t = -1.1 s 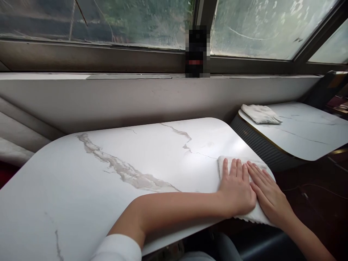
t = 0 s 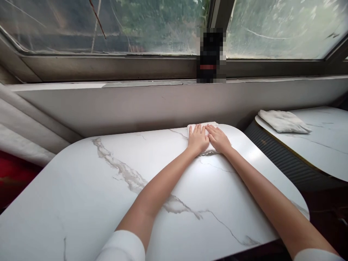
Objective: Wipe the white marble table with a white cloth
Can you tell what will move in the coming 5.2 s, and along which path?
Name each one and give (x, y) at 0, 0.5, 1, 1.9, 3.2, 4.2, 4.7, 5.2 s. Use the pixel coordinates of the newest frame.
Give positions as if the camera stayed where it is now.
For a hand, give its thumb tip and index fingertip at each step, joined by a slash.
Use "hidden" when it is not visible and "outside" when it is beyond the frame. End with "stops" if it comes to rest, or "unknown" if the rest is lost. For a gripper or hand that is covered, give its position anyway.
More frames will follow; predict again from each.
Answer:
folded white cloth: (206, 139) (216, 229) (183, 174) (175, 156) (152, 141) outside (123, 177) (110, 147)
left hand: (206, 135)/(204, 126) (217, 222)/(217, 191) (181, 162)/(184, 151) (172, 147)/(174, 138) (148, 134)/(150, 126) (124, 242)/(134, 208) (120, 167)/(124, 154) (105, 141)/(112, 133)
right hand: (209, 134)/(204, 127) (215, 221)/(211, 194) (184, 166)/(183, 151) (175, 150)/(176, 139) (152, 132)/(151, 126) (136, 259)/(128, 215) (122, 167)/(123, 154) (106, 142)/(111, 132)

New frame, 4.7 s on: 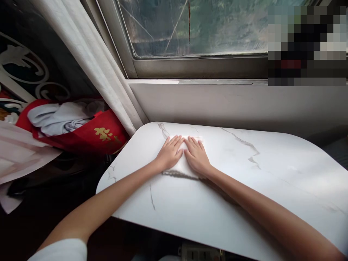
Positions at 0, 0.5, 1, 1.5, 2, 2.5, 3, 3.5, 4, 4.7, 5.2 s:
folded white cloth: (183, 157) (170, 132) (160, 170) (149, 214) (151, 146) (148, 151) (173, 215) (193, 142) (207, 155) (247, 214) (237, 138)
left hand: (182, 149)/(184, 139) (169, 126)/(172, 121) (157, 157)/(163, 146) (146, 192)/(157, 173) (148, 137)/(153, 130) (145, 143)/(151, 135) (166, 200)/(175, 179) (192, 136)/(193, 129) (207, 149)/(205, 138) (250, 207)/(250, 183) (239, 133)/(237, 126)
right hand: (186, 149)/(184, 139) (170, 127)/(173, 120) (158, 166)/(161, 148) (152, 216)/(150, 179) (149, 141)/(153, 131) (146, 146)/(150, 135) (175, 212)/(173, 181) (193, 134)/(193, 128) (207, 148)/(205, 139) (247, 199)/(241, 175) (242, 131)/(237, 125)

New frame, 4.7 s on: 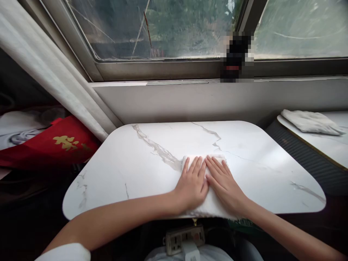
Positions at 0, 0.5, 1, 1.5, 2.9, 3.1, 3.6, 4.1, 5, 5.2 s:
folded white cloth: (208, 186) (204, 130) (211, 140) (257, 195) (261, 147) (276, 166) (269, 195) (231, 137) (227, 170) (225, 197)
left hand: (209, 180)/(210, 162) (205, 125)/(204, 120) (213, 135)/(210, 128) (262, 189)/(252, 168) (264, 142)/(257, 133) (282, 161)/(272, 148) (275, 192)/(267, 170) (233, 133)/(230, 125) (230, 166)/(229, 150) (228, 197)/(230, 172)
right hand: (207, 174)/(204, 158) (207, 123)/(204, 119) (215, 133)/(211, 127) (258, 183)/(250, 166) (264, 140)/(257, 134) (281, 160)/(272, 149) (273, 187)/(264, 168) (233, 131)/(227, 124) (229, 163)/(227, 149) (226, 190)/(226, 168)

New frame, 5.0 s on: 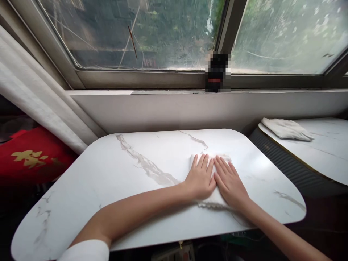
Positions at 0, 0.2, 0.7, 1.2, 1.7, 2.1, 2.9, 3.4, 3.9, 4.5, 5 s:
folded white cloth: (213, 181) (210, 213) (186, 160) (177, 138) (177, 181) (153, 215) (141, 141) (98, 192) (76, 190) (112, 144) (87, 185)
left hand: (216, 177)/(214, 159) (213, 212)/(214, 184) (185, 152)/(186, 143) (176, 132)/(178, 127) (176, 169)/(180, 156) (153, 200)/(157, 178) (137, 130)/(143, 128) (96, 175)/(108, 164) (76, 176)/(86, 164) (109, 137)/(115, 132) (83, 176)/(94, 162)
right hand: (215, 173)/(212, 158) (211, 204)/(210, 179) (187, 155)/(186, 144) (179, 135)/(178, 127) (177, 176)/(177, 160) (154, 208)/(154, 180) (138, 135)/(143, 128) (89, 184)/(103, 163) (70, 174)/(84, 161) (104, 136)/(113, 130) (76, 176)/(89, 161)

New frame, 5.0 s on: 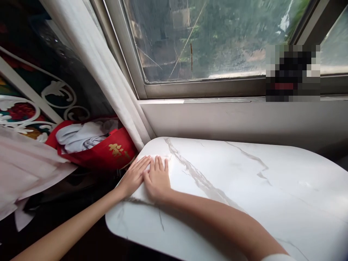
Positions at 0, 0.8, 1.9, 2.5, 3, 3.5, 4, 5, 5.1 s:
folded white cloth: (148, 180) (175, 153) (210, 248) (214, 151) (223, 156) (272, 255) (247, 155) outside outside
left hand: (145, 171)/(151, 160) (173, 147)/(175, 141) (206, 232)/(213, 204) (214, 145)/(214, 139) (221, 151)/(219, 144) (266, 245)/(267, 217) (247, 149)/(245, 141) outside/(341, 238) outside/(331, 222)
right hand: (144, 171)/(151, 159) (173, 146)/(173, 140) (209, 243)/(204, 205) (216, 144)/(215, 139) (223, 151)/(220, 144) (279, 253)/(272, 216) (251, 149)/(246, 141) outside/(344, 236) outside/(329, 215)

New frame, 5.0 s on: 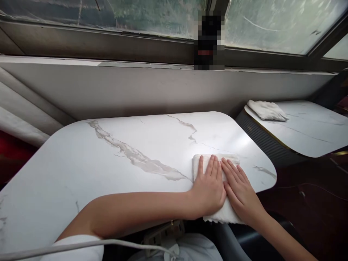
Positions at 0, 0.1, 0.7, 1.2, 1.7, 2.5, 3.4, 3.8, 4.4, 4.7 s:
folded white cloth: (222, 188) (223, 180) (205, 123) (230, 152) (248, 157) (221, 124) (232, 164) (206, 126) (211, 151) (214, 185)
left hand: (226, 185)/(223, 164) (225, 175)/(221, 156) (207, 118)/(204, 111) (232, 147)/(226, 135) (252, 153)/(245, 139) (224, 120)/(220, 112) (235, 161)/(232, 146) (208, 122)/(205, 114) (213, 146)/(210, 134) (216, 183)/(215, 163)
right hand: (226, 183)/(222, 162) (226, 171)/(220, 153) (209, 117)/(205, 111) (233, 145)/(225, 134) (252, 150)/(244, 138) (226, 120)/(220, 113) (239, 160)/(230, 144) (210, 122)/(205, 114) (215, 145)/(209, 133) (216, 183)/(212, 159)

